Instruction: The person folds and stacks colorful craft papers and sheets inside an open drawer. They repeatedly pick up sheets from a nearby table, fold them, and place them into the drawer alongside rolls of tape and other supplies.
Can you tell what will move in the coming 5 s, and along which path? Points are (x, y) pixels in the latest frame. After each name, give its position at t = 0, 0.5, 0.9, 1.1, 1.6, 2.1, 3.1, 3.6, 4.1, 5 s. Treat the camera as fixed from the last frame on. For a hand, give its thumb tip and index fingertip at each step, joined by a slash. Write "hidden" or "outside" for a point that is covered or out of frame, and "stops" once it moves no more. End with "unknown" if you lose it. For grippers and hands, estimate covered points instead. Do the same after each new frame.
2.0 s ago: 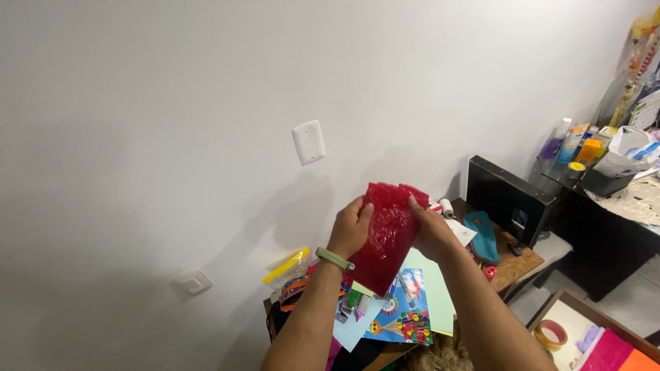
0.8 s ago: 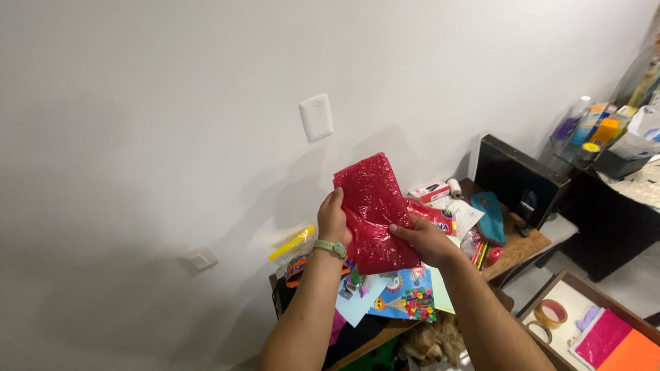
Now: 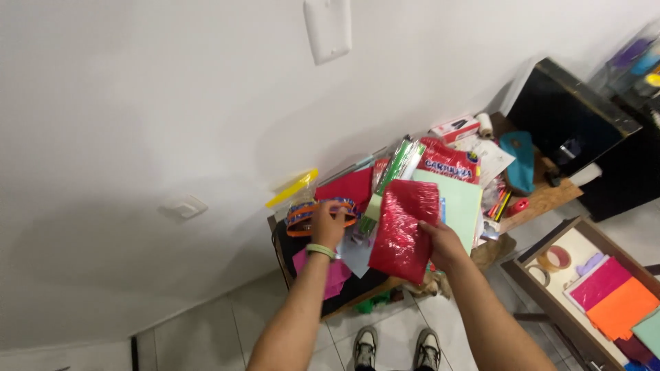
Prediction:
shiny red folded cellophane: (404, 230) (400, 231) (397, 232) (399, 234) (505, 228) (589, 220) (515, 184) (466, 208) (466, 221) (443, 206)
blue and orange pencil case: (315, 215) (332, 208) (303, 209) (301, 218) (421, 176) (526, 168) (532, 139) stops
pack of green pipe cleaners: (397, 173) (397, 173) (397, 173) (397, 173) (397, 173) (397, 173) (397, 173) (405, 171) (400, 170) (437, 155)
pack of dark gray pipe cleaners: hidden hidden hidden hidden hidden (433, 176) (419, 175) (413, 175) (408, 176) (422, 155)
light green sticky note pad: (375, 207) (375, 207) (375, 207) (375, 207) (375, 207) (375, 207) (375, 207) (387, 207) (383, 202) (398, 172)
left hand: (345, 208)/(339, 205) (321, 225)/(322, 219) (311, 234)/(308, 230) (315, 243)/(311, 237) (428, 203)/(432, 193) (550, 169)/(541, 164) (458, 158)/(452, 149) (399, 216)/(379, 202) (395, 212)/(379, 201) (390, 180)/(389, 172)
right hand: (417, 222)/(416, 217) (410, 222)/(408, 219) (406, 222)/(405, 219) (411, 225)/(410, 220) (524, 227)/(522, 222) (609, 219)/(606, 215) (535, 181)/(532, 179) (484, 204)/(483, 203) (482, 216)/(484, 215) (458, 197)/(456, 196)

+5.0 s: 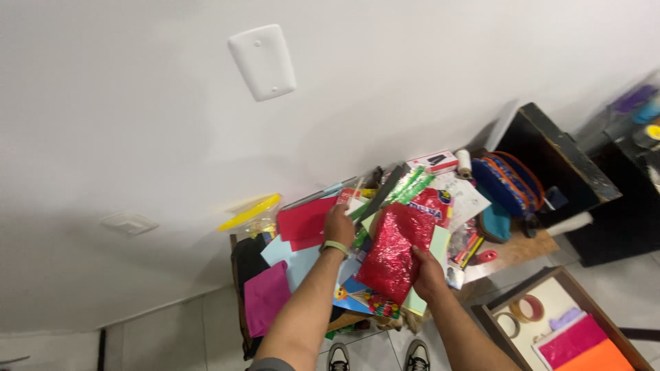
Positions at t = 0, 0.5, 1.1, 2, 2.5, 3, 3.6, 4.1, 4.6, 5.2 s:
shiny red folded cellophane: (396, 251) (388, 253) (369, 263) (356, 259) (345, 255) (383, 298) hidden hidden hidden hidden
red folded tissue paper: (305, 223) (308, 219) (312, 223) (289, 202) (294, 231) (365, 270) outside outside outside outside
light green sticky note pad: (357, 208) hidden hidden hidden hidden hidden (370, 219) stops
left hand: (346, 216)/(347, 207) (314, 242)/(306, 221) (311, 245)/(306, 221) (266, 218)/(272, 211) (294, 249)/(293, 225) (351, 288)/(353, 254) (495, 369)/(485, 336) outside outside outside
right hand: (411, 245)/(411, 243) (405, 249)/(403, 249) (383, 264)/(385, 260) (368, 255)/(375, 250) (356, 250)/(364, 242) (389, 263)/(389, 252) outside/(504, 342) outside outside outside

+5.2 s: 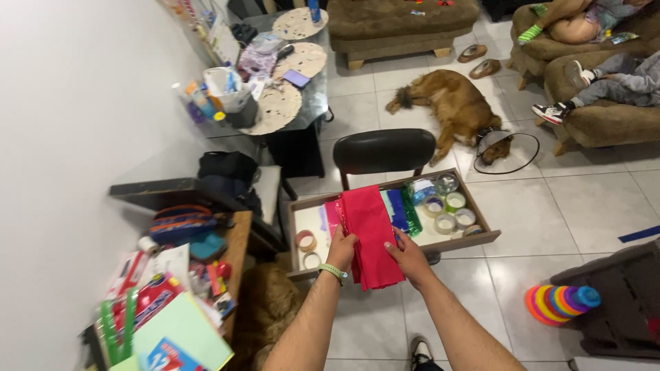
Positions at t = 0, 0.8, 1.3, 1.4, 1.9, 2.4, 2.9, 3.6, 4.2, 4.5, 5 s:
shiny red folded cellophane: hidden (388, 199) (395, 220) stops
red folded tissue paper: (371, 236) (406, 212) (405, 206) (404, 207) (403, 210) stops
left hand: (359, 240)/(352, 221) (395, 212)/(394, 206) (395, 202)/(392, 201) (391, 201)/(384, 193) (391, 207)/(389, 200) (380, 210)/(379, 204) (388, 217)/(384, 201) (360, 206)/(344, 202) (357, 210)/(342, 207) (343, 211)/(327, 209) (337, 211)/(323, 209)
right hand: (381, 242)/(390, 228) (416, 213)/(421, 203) (397, 199)/(396, 193) (397, 202)/(396, 195) (396, 207)/(397, 199) (394, 205)/(397, 196) (389, 215)/(387, 204) stops

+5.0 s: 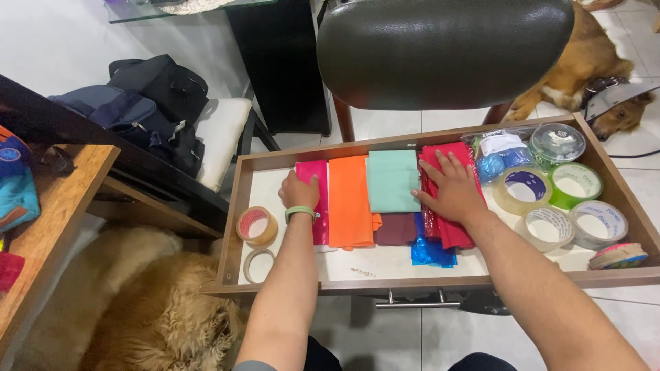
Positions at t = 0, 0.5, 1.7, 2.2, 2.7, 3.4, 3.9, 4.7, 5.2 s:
left hand: (319, 178)/(297, 173) (342, 176)/(310, 166) (404, 191)/(385, 153) (393, 78)/(329, 10) unknown
right hand: (414, 192)/(420, 163) (413, 192)/(419, 168) (423, 179)/(437, 149) (405, 118)/(442, 73) outside outside outside outside outside

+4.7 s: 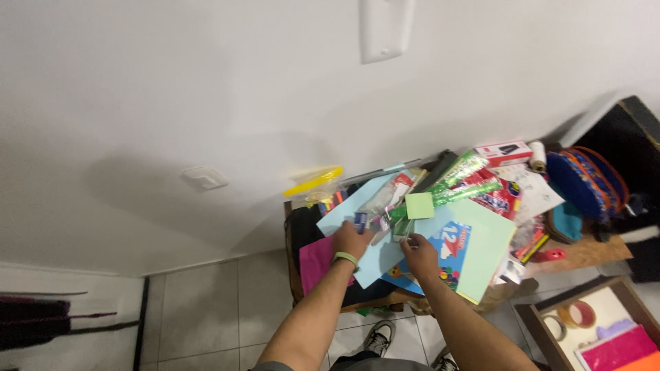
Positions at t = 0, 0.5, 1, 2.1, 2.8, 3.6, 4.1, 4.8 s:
light blue paper sheet: (366, 232) (366, 232) (366, 232) (366, 232) (368, 224) (377, 219) (386, 216) (417, 212)
construction paper pad with pale green sheets: (443, 254) (443, 254) (441, 257) (453, 231) (444, 199) (484, 208) (479, 227) (510, 224)
small blue staple box: (360, 222) (341, 218) stops
left hand: (368, 230)/(356, 230) (372, 235)/(371, 233) (420, 282)/(414, 292) (408, 236)/(404, 238) (375, 237)/(400, 250) (376, 229)/(387, 236) (391, 226)/(390, 229) (415, 212)/(407, 205)
right hand: (403, 241)/(410, 236) (406, 237)/(410, 234) (470, 280)/(489, 292) (449, 285)/(479, 250) (457, 207)/(461, 212) (523, 222)/(510, 218) (493, 244)/(500, 249) (536, 241)/(530, 246)

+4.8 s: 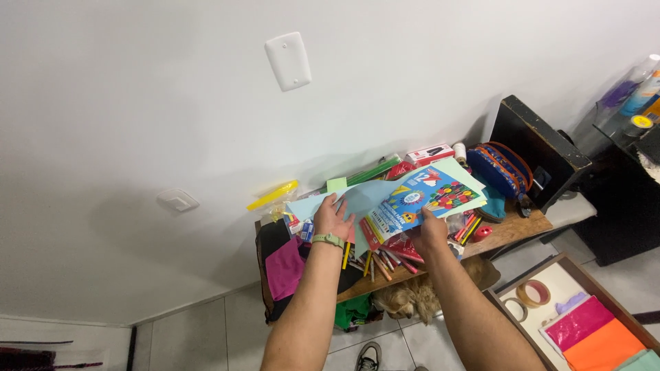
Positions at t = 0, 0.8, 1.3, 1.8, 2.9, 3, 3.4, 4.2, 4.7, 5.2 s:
light blue paper sheet: (345, 201) (370, 138) (432, 197) (410, 220) (449, 230) (447, 234) (439, 261) (446, 257) (430, 270) (436, 278)
construction paper pad with pale green sheets: (421, 201) (447, 194) (470, 187) (495, 185) (416, 186) (416, 188) (413, 213) (420, 197) (404, 215) (405, 222)
small green and white box: (355, 231) (355, 231) (355, 231) (355, 231) (355, 231) (355, 231) (355, 231) (334, 215) (309, 218) (310, 218)
left hand: (336, 196)/(335, 195) (368, 189)/(366, 169) (391, 189)/(386, 181) (369, 193)/(364, 196) (355, 227)/(358, 225) (344, 234)/(343, 231) (343, 245)/(340, 246) (320, 215)/(319, 210) (303, 230)/(301, 233) (325, 244)/(323, 239)
right hand: (422, 202)/(428, 211) (455, 205)/(457, 195) (489, 215)/(494, 210) (512, 196)/(509, 196) (486, 235)/(493, 229) (483, 242)/(490, 237) (465, 263)/(477, 259) (464, 272)/(476, 273) (444, 280)/(462, 277) (446, 286)/(459, 282)

